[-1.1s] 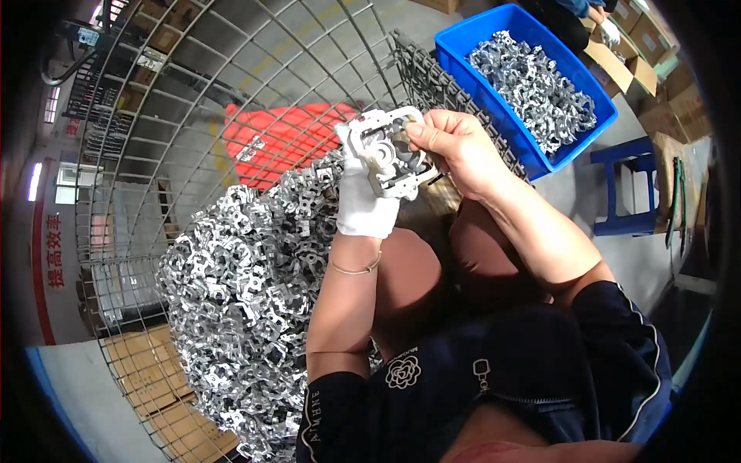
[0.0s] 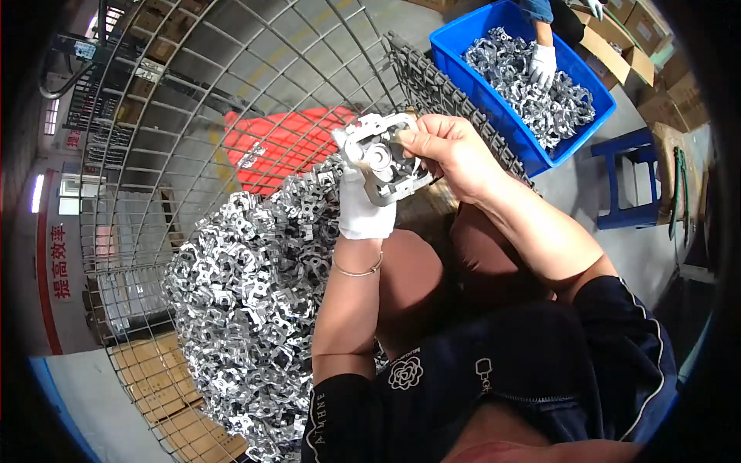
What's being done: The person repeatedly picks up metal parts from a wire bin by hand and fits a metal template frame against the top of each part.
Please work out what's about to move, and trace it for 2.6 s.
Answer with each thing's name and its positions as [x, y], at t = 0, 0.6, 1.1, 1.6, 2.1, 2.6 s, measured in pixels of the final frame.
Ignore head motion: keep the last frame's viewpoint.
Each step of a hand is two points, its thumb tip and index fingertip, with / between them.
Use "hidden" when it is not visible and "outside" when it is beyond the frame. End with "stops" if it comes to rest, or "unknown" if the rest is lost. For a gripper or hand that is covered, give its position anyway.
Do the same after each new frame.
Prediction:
cast metal part: [380, 157] [382, 157] [386, 157] [388, 157] [457, 87] hidden
flat metal template frame: [389, 159] [390, 156] [395, 154] [391, 147] [422, 123] [432, 118]
left hand: [348, 156]/[373, 126] [357, 169]/[373, 129] [332, 145]/[388, 122] [332, 131]/[385, 116] [399, 59]/[453, 64] [345, 174]/[343, 173]
right hand: [402, 138]/[412, 152] [402, 132]/[415, 150] [401, 132]/[411, 153] [399, 124]/[412, 145] [456, 107]/[445, 125] [458, 94]/[446, 99]

